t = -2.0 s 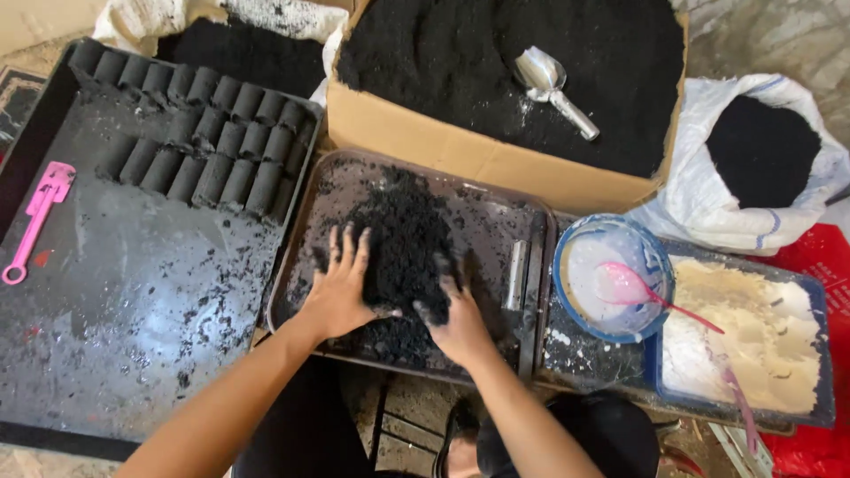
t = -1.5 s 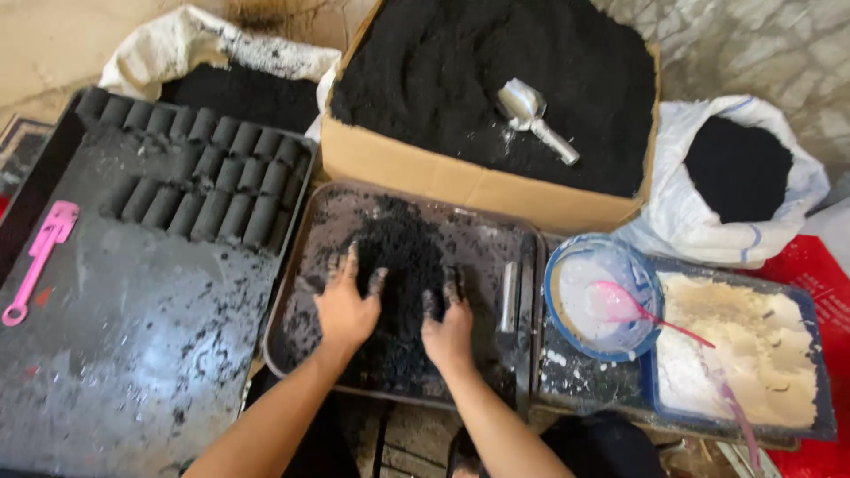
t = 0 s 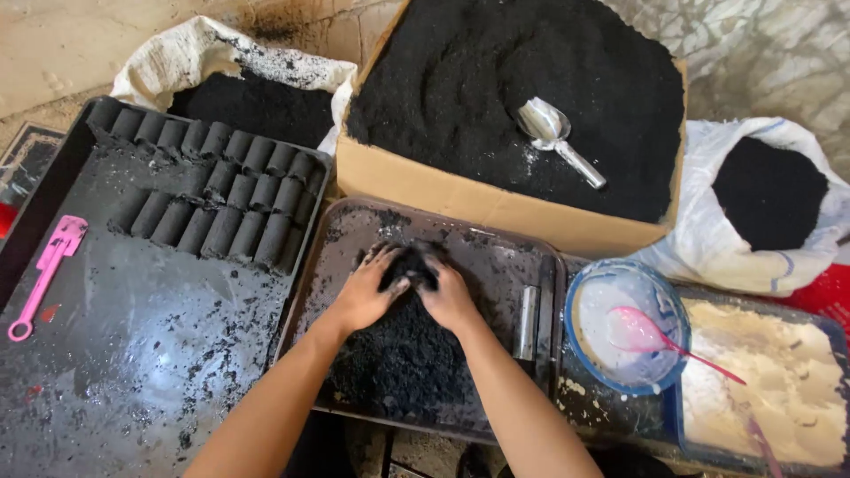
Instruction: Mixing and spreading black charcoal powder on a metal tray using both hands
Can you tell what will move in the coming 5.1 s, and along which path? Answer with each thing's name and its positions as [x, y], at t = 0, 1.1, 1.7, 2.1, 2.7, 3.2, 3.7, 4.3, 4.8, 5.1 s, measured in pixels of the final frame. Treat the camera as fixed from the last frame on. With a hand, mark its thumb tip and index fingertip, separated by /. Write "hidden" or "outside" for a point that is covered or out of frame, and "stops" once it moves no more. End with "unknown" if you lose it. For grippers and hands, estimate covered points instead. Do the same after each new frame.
left hand: [412, 274]/[404, 246] [390, 360]/[410, 312] [420, 356]/[407, 280] [341, 416]/[381, 313] [350, 412]/[381, 319] [373, 391]/[374, 297] [402, 409]/[401, 317] [345, 391]/[378, 309] [388, 343]/[334, 314] [398, 330]/[362, 287]
right hand: [409, 276]/[420, 253] [413, 361]/[419, 307] [410, 328]/[420, 297] [472, 409]/[433, 328] [455, 398]/[425, 331] [430, 386]/[423, 318] [451, 389]/[445, 337] [466, 372]/[461, 353] [460, 363]/[492, 345] [447, 354]/[465, 337]

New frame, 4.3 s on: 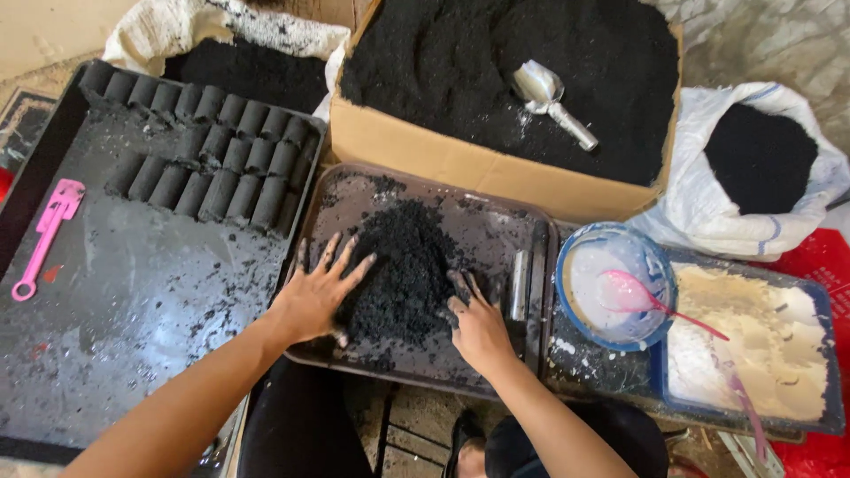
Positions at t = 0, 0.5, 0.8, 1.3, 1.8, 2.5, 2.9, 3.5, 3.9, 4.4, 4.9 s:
left hand: [343, 338]/[375, 261] [384, 294]/[331, 267] [394, 280]/[359, 239] [391, 227]/[382, 207] [408, 205]/[415, 198] [410, 233]/[395, 204] [398, 300]/[405, 221] [392, 302]/[399, 235] [416, 313]/[373, 240] [392, 339]/[399, 246] [384, 300]/[400, 242]
right hand: [460, 326]/[455, 308] [453, 312]/[485, 297] [441, 305]/[459, 290] [446, 249]/[454, 244] [416, 243]/[416, 234] [403, 241]/[392, 227] [437, 261]/[392, 227] [417, 299]/[412, 253] [415, 280]/[450, 265] [438, 316]/[423, 267] [426, 295]/[412, 262]

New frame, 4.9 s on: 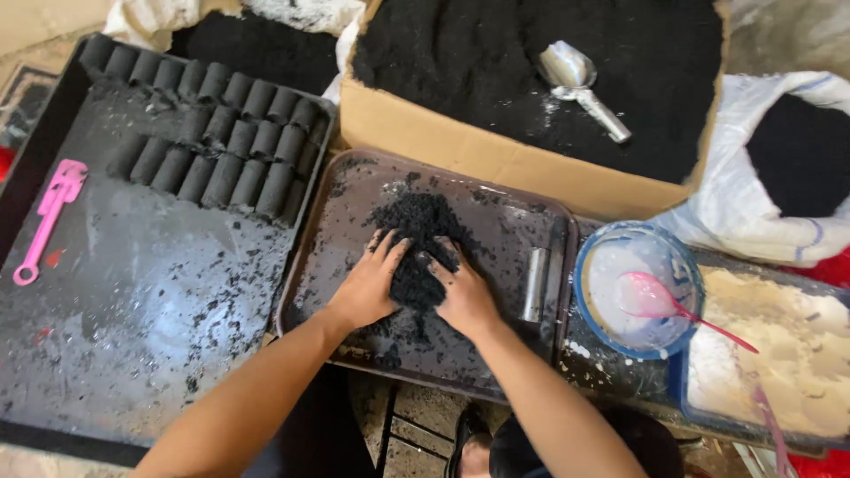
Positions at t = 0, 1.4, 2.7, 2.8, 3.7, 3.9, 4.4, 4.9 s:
damp black charcoal mixture: [417, 259] [425, 273] [416, 277] [415, 277] [414, 266] [420, 261] [415, 267] [419, 261]
left hand: [393, 300]/[410, 239] [423, 329]/[415, 234] [385, 246]/[413, 220] [398, 267]/[418, 224] [410, 313]/[362, 236] [430, 291]/[381, 220] [418, 313]/[409, 250] [386, 287]/[412, 245]
right hand: [436, 295]/[422, 261] [427, 274]/[436, 232] [452, 257]/[442, 233] [439, 265]/[435, 231] [437, 285]/[468, 270] [433, 260]/[464, 248] [430, 283]/[422, 252] [444, 287]/[436, 260]

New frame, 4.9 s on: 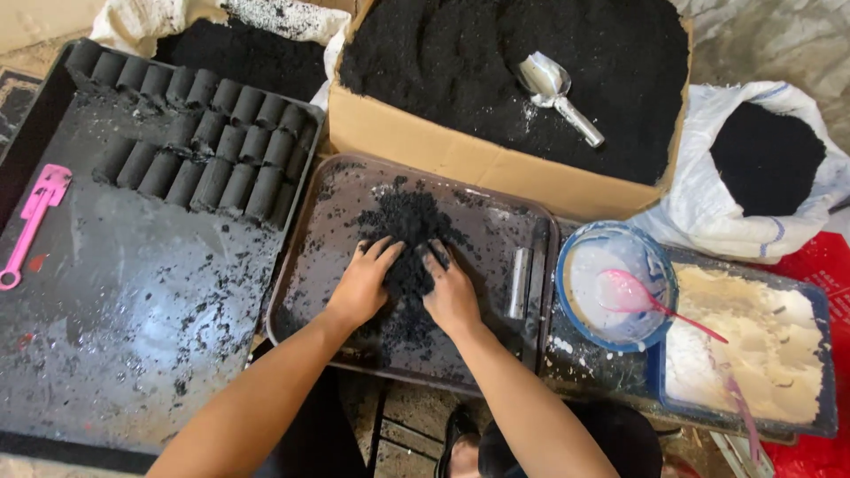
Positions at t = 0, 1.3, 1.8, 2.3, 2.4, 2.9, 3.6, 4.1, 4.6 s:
damp black charcoal mixture: [408, 259] [398, 259] [397, 270] [406, 273] stops
left hand: [376, 285]/[400, 244] [420, 319]/[357, 250] [413, 313]/[374, 252] [395, 252]/[356, 208] [400, 226]/[373, 195] [392, 345]/[395, 254] [380, 256]/[401, 220] [386, 249]/[401, 211] [386, 241]/[395, 218]
right hand: [432, 285]/[424, 258] [383, 217]/[377, 213] [431, 282]/[402, 261] [444, 256]/[475, 241] [439, 248]/[468, 240] [444, 318]/[407, 261] [442, 265]/[439, 235] [439, 253]/[441, 231] [442, 246]/[441, 222]

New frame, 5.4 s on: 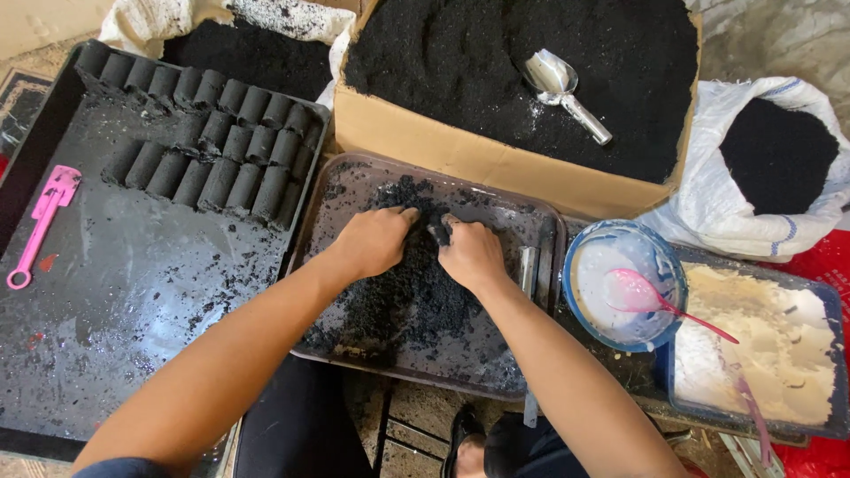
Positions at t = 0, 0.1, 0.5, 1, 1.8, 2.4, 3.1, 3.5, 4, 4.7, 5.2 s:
damp black charcoal mixture: [412, 272] [412, 272] [414, 269] [417, 263] [413, 254] [416, 265] [414, 276] [419, 276] [416, 271] [419, 261] [414, 254]
left hand: [397, 232]/[416, 212] [392, 232]/[416, 208] [400, 239]/[403, 231] [402, 291]/[388, 211] [397, 264]/[409, 227] [386, 231]/[403, 206] [421, 239]/[419, 209] [423, 220]/[423, 224] [418, 210]/[396, 222] [398, 213]/[399, 218] [387, 199]/[387, 212]
right hand: [449, 245]/[447, 223] [450, 244]/[448, 225] [461, 254]/[450, 215] [434, 252]/[451, 214] [435, 267]/[430, 230] [452, 254]/[454, 243] [437, 240]/[445, 252] [431, 223]/[440, 238] [454, 213]/[443, 236] [464, 226]/[459, 237] [458, 218]/[449, 232]

